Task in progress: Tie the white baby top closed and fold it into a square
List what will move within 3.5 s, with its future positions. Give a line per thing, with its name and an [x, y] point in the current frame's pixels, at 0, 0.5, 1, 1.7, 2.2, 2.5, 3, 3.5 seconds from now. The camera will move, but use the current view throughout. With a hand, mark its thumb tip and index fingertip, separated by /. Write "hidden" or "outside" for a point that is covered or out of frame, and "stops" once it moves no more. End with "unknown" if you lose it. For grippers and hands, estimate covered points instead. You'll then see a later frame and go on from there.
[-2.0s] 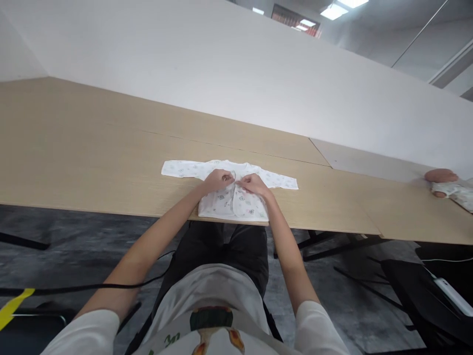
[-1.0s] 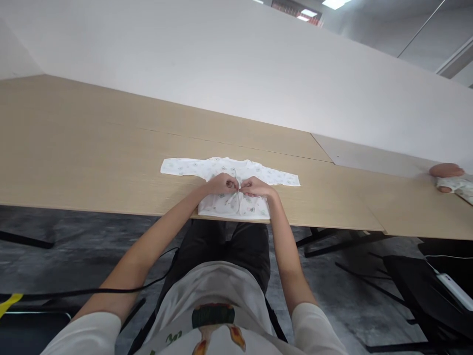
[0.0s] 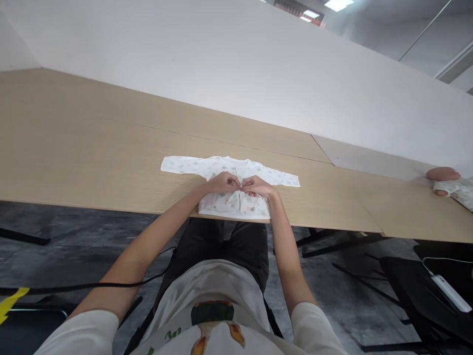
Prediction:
white patterned baby top: [235, 188] [235, 188] [234, 188] [234, 186] [235, 180] [242, 119] [237, 180] [237, 181]
left hand: [239, 190]/[239, 190] [241, 187]/[240, 188] [240, 188]/[242, 184] [201, 157]/[199, 157] [184, 138]/[177, 134] [170, 107]/[153, 93] [160, 173]/[161, 163] [165, 180]/[164, 169]
right hand: [242, 192]/[244, 192] [242, 192]/[241, 193] [241, 191]/[245, 192] [266, 171]/[268, 173] [295, 157]/[297, 165] [330, 139]/[332, 141] [308, 193]/[308, 189] [291, 177]/[293, 171]

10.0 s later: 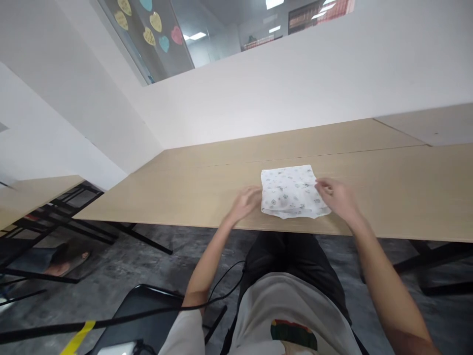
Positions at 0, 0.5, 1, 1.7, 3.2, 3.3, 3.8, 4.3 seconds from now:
white patterned baby top: [292, 192] [294, 192] [295, 202] [295, 194] [294, 191] [295, 188] [320, 153] [301, 203]
left hand: [250, 196]/[254, 188] [266, 215]/[270, 208] [264, 216]/[267, 217] [263, 182]/[267, 181] [267, 183]/[267, 183] [267, 177]/[266, 178] [258, 123]/[254, 124] [270, 170]/[269, 171]
right hand: [329, 183]/[323, 180] [334, 213]/[320, 208] [337, 219]/[329, 217] [321, 184]/[318, 184] [312, 179]/[314, 180] [317, 171]/[319, 173] [369, 100]/[376, 101] [312, 165]/[312, 165]

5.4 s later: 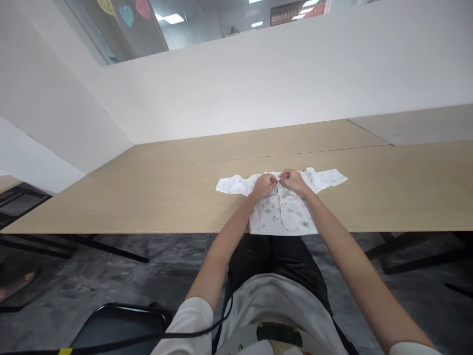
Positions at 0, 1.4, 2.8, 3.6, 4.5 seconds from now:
left hand: [276, 181]/[277, 183] [269, 180]/[270, 184] [274, 185]/[274, 185] [276, 182]/[277, 182] [278, 198]/[272, 201]
right hand: [282, 182]/[279, 178] [280, 177]/[277, 174] [278, 184]/[277, 185] [277, 181]/[277, 176] [278, 199]/[281, 200]

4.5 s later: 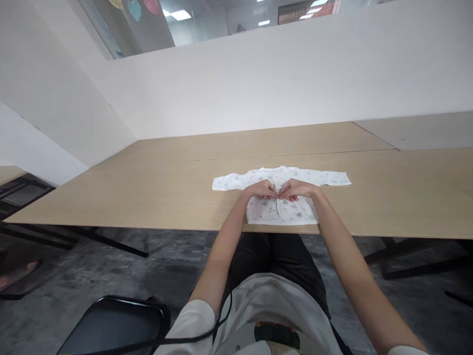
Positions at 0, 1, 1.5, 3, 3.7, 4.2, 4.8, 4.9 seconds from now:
left hand: [280, 199]/[273, 201] [281, 200]/[279, 198] [279, 200]/[279, 200] [272, 177]/[275, 176] [272, 174]/[273, 169] [272, 174]/[273, 169] [265, 182]/[270, 185] [266, 183]/[274, 184]
right hand: [280, 200]/[283, 201] [279, 198]/[284, 200] [279, 198]/[285, 199] [281, 179]/[275, 176] [276, 177]/[275, 177] [276, 177]/[276, 177] [275, 177]/[278, 182] [273, 181]/[279, 186]

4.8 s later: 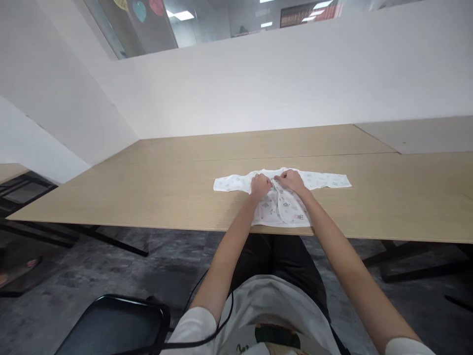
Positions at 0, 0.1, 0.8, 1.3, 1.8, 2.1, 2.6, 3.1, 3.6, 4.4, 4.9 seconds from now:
left hand: [266, 183]/[272, 186] [267, 184]/[275, 185] [279, 190]/[282, 189] [277, 186]/[280, 185] [276, 186]/[278, 180] [270, 187]/[275, 188] [276, 192]/[281, 192] [280, 201]/[282, 200] [281, 198]/[282, 197] [281, 197]/[281, 190] [279, 199]/[280, 191]
right hand: [276, 178]/[279, 183] [274, 183]/[280, 187] [283, 189]/[284, 191] [281, 189]/[283, 190] [283, 187]/[285, 188] [282, 186]/[282, 187] [279, 195]/[289, 199] [281, 204]/[290, 205] [285, 202]/[288, 204] [281, 202]/[285, 204] [281, 202]/[283, 201]

